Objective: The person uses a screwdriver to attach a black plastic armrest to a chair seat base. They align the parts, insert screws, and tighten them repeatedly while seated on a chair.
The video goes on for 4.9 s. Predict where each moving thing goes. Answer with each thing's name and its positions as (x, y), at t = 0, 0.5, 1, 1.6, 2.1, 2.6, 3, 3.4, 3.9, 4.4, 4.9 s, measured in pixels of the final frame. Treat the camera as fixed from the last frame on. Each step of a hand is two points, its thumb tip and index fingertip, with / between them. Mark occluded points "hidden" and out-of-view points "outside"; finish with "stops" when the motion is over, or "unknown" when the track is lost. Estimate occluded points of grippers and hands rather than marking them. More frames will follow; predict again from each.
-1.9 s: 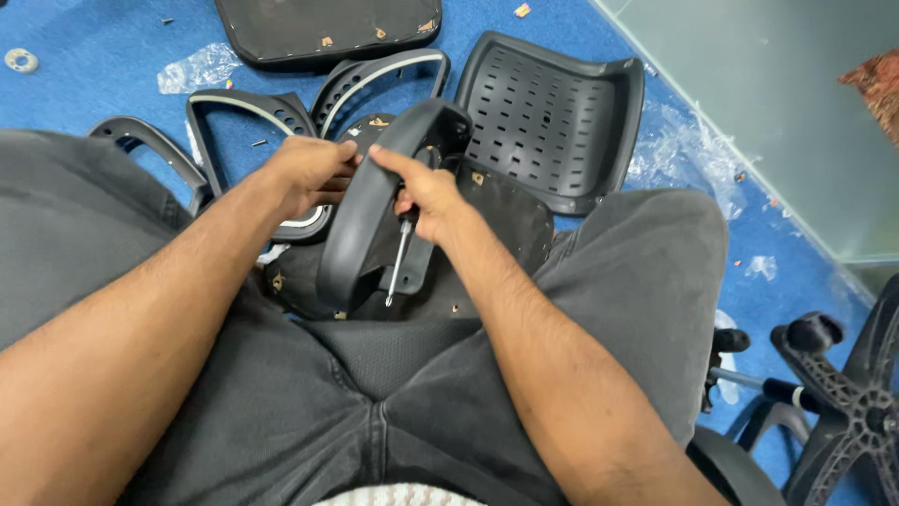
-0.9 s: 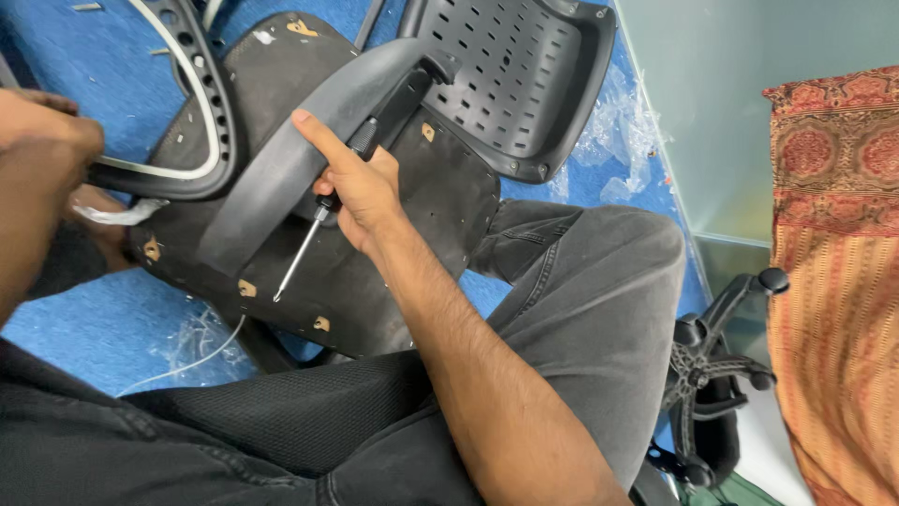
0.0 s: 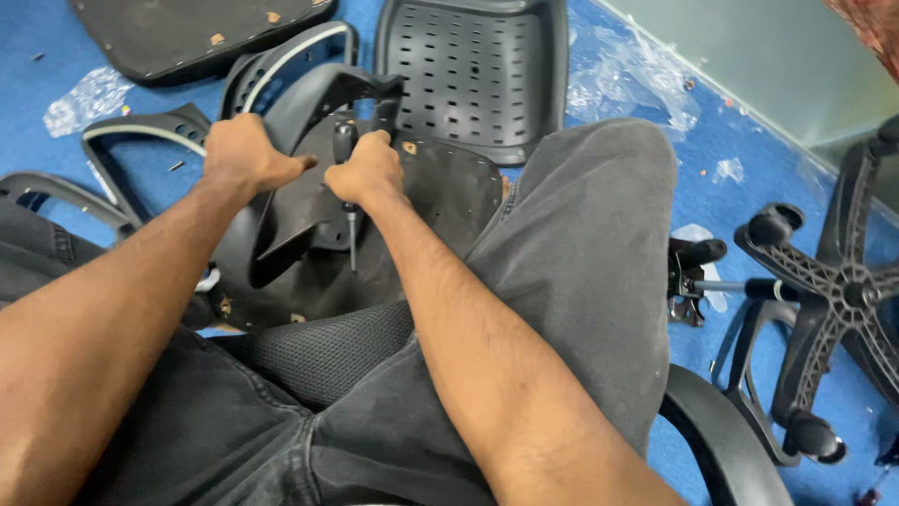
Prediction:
black plastic loop armrest: (295, 162) (284, 179) (303, 127) (323, 117) (329, 116) (302, 124) (294, 199) (289, 201) (293, 199) (325, 126) (324, 121)
black-handled screwdriver: (350, 197) (388, 154) (431, 27) (418, 12) (411, 18) (395, 69) (386, 151) (380, 159) (383, 159) (409, 76) (409, 72)
left hand: (316, 167)/(251, 142) (286, 157)/(255, 144) (273, 113)/(262, 78) (276, 115)/(264, 75) (279, 119)/(267, 80) (278, 137)/(266, 114) (296, 212)/(261, 182) (316, 191)/(259, 179) (292, 186)/(274, 165) (304, 120)/(301, 92) (296, 97)/(279, 62)
right hand: (332, 174)/(377, 151) (375, 162)/(409, 122) outside/(488, 16) outside/(463, 11) outside/(450, 8) (441, 34)/(448, 90) (413, 127)/(409, 138) (393, 132)/(394, 152) (403, 146)/(406, 160) (437, 72)/(445, 88) (437, 66)/(451, 91)

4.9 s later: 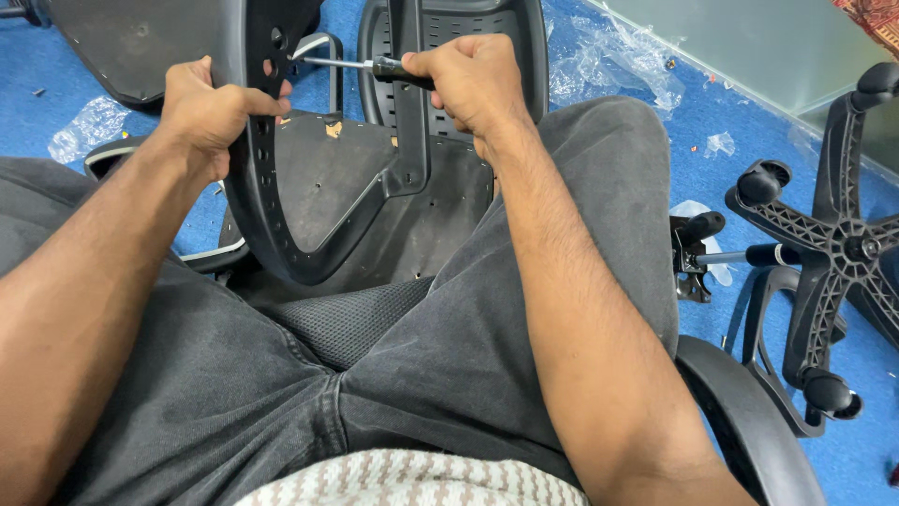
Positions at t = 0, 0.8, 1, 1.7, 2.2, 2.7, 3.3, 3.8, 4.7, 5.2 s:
black plastic loop armrest: (312, 126) (308, 134) (308, 139) (298, 151) (279, 143) (279, 152) (278, 148) (281, 137) (283, 133) (285, 130)
black-handled screwdriver: (385, 67) (389, 90) (388, 92) (383, 108) (364, 117) (371, 116) (360, 101) (362, 74) (369, 71) (371, 76)
small metal screw: hidden hidden hidden hidden hidden hidden (263, 98) (262, 87) (269, 82) (272, 80)
left hand: (283, 106)/(264, 74) (289, 129)/(283, 105) (286, 139)/(285, 111) (291, 147)/(277, 128) (262, 152)/(250, 128) (262, 146)/(241, 124) (258, 144)/(248, 121) (257, 139)/(246, 111) (258, 139)/(250, 109) (262, 136)/(254, 105)
right hand: (411, 59)/(427, 81) (419, 69)/(437, 112) (412, 85)/(420, 86) (421, 91)/(411, 87) (392, 114)/(394, 134) (413, 99)/(402, 127) (398, 82)/(392, 77) (394, 60)/(390, 40) (397, 65)/(411, 21) (424, 38)/(423, 37)

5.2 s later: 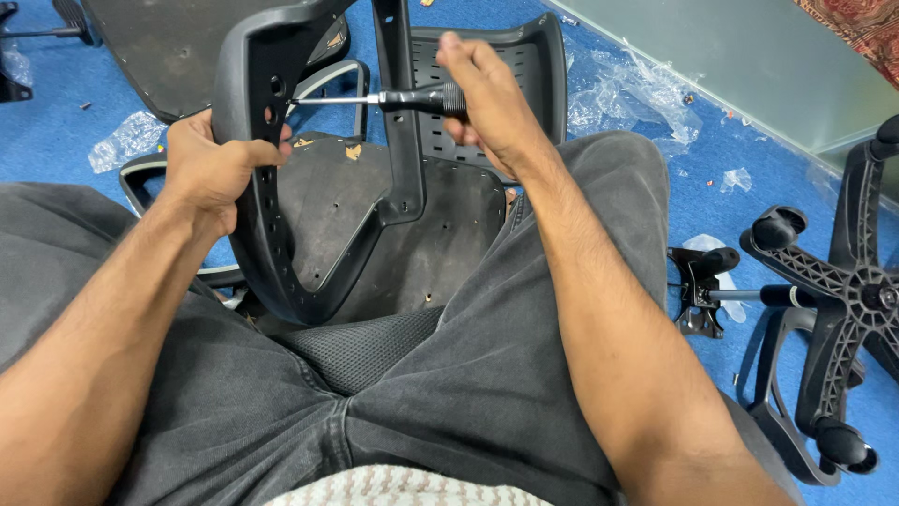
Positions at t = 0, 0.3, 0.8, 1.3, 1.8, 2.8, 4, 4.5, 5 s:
black plastic loop armrest: (302, 149) (305, 152) (305, 153) (309, 155) (330, 172) (328, 166) (339, 239) (332, 230) (336, 242)
black-handled screwdriver: (386, 98) (393, 95) (392, 98) (411, 94) (390, 198) (384, 190) (357, 150) (365, 150) (398, 191)
small metal screw: (292, 101) (296, 104) (294, 105) (326, 121) (351, 133) (338, 127) hidden hidden (347, 174)
left hand: (280, 154)/(274, 125) (283, 156)/(277, 127) (285, 157)/(276, 128) (291, 157)/(284, 130) (330, 176)/(325, 156) (323, 178)/(320, 152) (365, 226)/(332, 179) (353, 178)/(324, 152) (345, 169)/(342, 165)
right hand: (439, 63)/(438, 62) (436, 81)/(445, 48) (426, 107)/(437, 46) (450, 60)/(459, 46) (360, 141)/(356, 154) (345, 128)/(346, 140) (347, 165)/(367, 169) (352, 171)/(366, 175) (354, 174)/(363, 186)

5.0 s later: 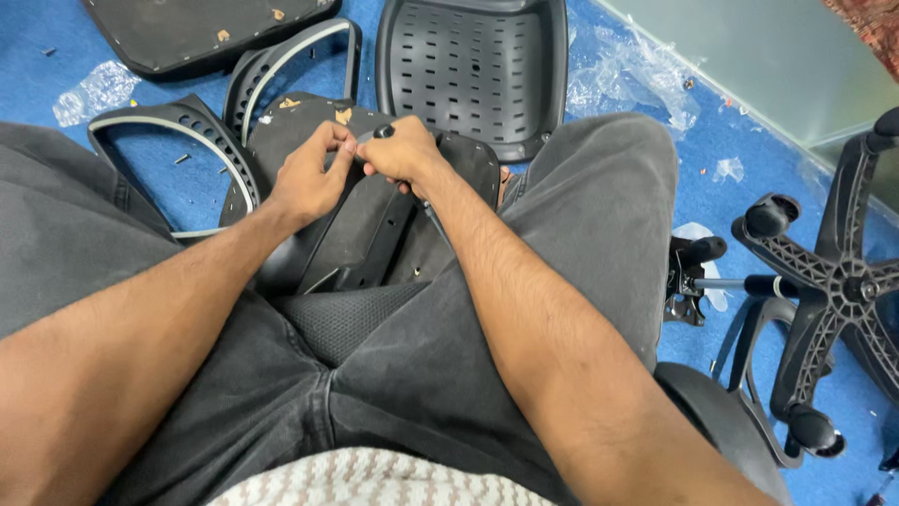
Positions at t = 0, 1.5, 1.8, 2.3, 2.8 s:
black plastic loop armrest: (337, 218) (347, 211) (348, 214) (348, 226) (354, 241)
black-handled screwdriver: (405, 171) (422, 212) (413, 218) (416, 230) (419, 233)
left hand: (353, 144)/(350, 140) (340, 133)/(346, 134) (346, 137)/(352, 143) (341, 161)/(347, 169) (251, 175)/(266, 190)
right hand: (361, 150)/(369, 164) (352, 144)/(380, 181) (350, 147)/(377, 186) (353, 165)/(376, 193) (357, 177)/(383, 204)

